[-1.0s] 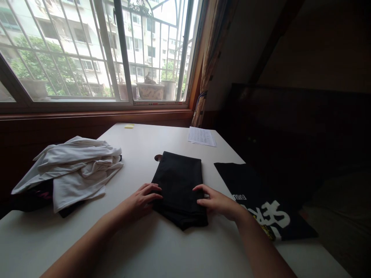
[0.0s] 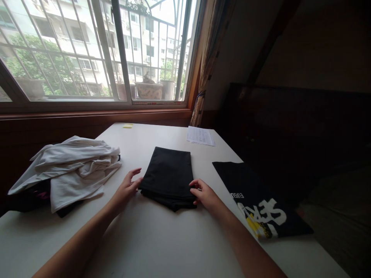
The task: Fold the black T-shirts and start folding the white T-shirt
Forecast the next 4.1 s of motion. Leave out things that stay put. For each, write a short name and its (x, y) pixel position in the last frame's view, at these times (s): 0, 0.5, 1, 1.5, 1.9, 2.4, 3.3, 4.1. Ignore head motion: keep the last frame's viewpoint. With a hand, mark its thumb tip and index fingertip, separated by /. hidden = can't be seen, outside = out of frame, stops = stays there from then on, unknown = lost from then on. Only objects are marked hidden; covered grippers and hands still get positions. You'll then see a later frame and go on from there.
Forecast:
left hand: (143, 178)/(142, 170) (147, 182)/(145, 178) (148, 182)/(146, 176) (149, 186)/(148, 178) (146, 191)/(147, 182) (149, 190)/(147, 175) (148, 196)/(152, 184) (155, 208)/(156, 210)
right hand: (190, 190)/(190, 186) (193, 191)/(192, 187) (194, 190)/(192, 186) (197, 195)/(194, 190) (199, 200)/(195, 195) (199, 199)/(197, 195) (201, 205)/(200, 200) (191, 217)/(190, 210)

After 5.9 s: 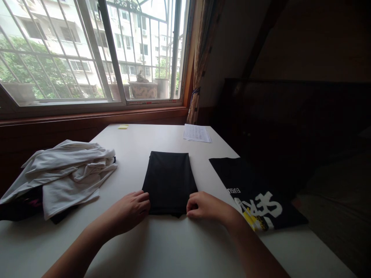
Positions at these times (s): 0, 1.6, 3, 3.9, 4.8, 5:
plain black folded T-shirt: (169, 182) (164, 191) (163, 194) (164, 195) (165, 181) (160, 183)
right hand: (189, 215)/(189, 216) (183, 206)/(183, 202) (196, 178)/(197, 169) (194, 177)/(197, 168) (194, 178)/(196, 179) (185, 188)/(191, 197)

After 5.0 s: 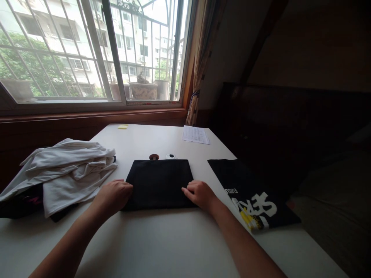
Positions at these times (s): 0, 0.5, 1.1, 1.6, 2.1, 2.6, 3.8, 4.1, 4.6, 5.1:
plain black folded T-shirt: (160, 183) (159, 186) (157, 189) (154, 214) (156, 211) (156, 210) (158, 203) (159, 205) (155, 201) (156, 200)
right hand: (184, 187)/(190, 197) (179, 190)/(177, 177) (181, 189)/(176, 182) (169, 204)/(162, 189) (176, 187)/(177, 175) (188, 188)/(187, 180) (195, 187)/(197, 182) (197, 187)/(198, 185) (197, 185)/(199, 189) (195, 183)/(192, 176)

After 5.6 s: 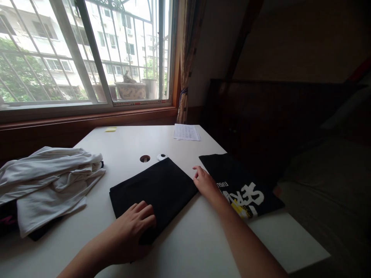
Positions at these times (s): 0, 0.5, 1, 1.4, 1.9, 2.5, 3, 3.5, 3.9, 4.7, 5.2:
plain black folded T-shirt: (153, 195) (155, 179) (154, 200) (155, 202) (154, 207) (153, 209) (164, 208) (164, 208) (164, 209) (162, 208) (162, 211)
left hand: (146, 245)/(151, 233) (122, 201)/(130, 193) (126, 189)/(129, 178) (128, 190)/(131, 178) (124, 186)/(124, 175) (126, 187)/(126, 176) (127, 186)/(128, 177) (132, 190)/(135, 178) (136, 192)/(137, 184) (134, 191)/(136, 181) (136, 194)/(139, 182)
right hand: (197, 177)/(192, 170) (181, 183)/(178, 185) (161, 223)/(158, 227) (178, 186)/(175, 184) (174, 188)/(175, 181) (174, 194)/(174, 179) (180, 179)/(184, 171) (175, 187)/(176, 172) (176, 187)/(176, 173) (178, 184)/(179, 172) (172, 189)/(174, 175)

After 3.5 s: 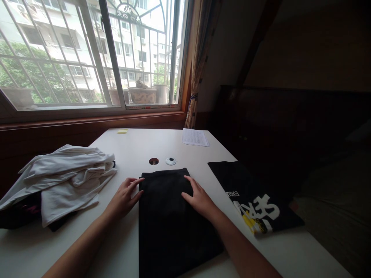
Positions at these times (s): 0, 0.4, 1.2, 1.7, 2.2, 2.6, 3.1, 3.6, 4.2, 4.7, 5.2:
plain black folded T-shirt: (172, 213) (172, 213) (170, 212) (170, 215) (173, 215) (211, 200) (246, 187) (251, 186) (248, 191) (250, 194) (252, 195)
right hand: (184, 192)/(185, 177) (184, 192)/(185, 178) (187, 190)/(188, 178) (182, 194)/(183, 180) (186, 194)/(183, 178) (214, 177)/(207, 164) (244, 163)/(236, 152) (254, 165)/(251, 151) (258, 178)/(264, 174) (273, 195)/(279, 198) (265, 196)/(266, 190)

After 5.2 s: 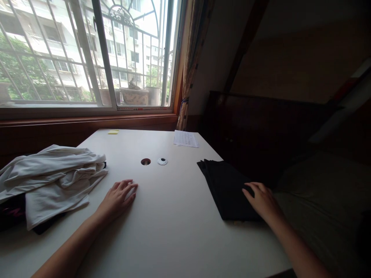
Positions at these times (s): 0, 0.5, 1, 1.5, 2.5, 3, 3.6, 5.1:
right hand: (245, 190)/(246, 185) (207, 170)/(210, 171) (206, 168)/(206, 171) (198, 170)/(202, 163) (265, 203)/(273, 205) (262, 195)/(267, 189) (259, 187)/(259, 187) (206, 171)/(206, 163)

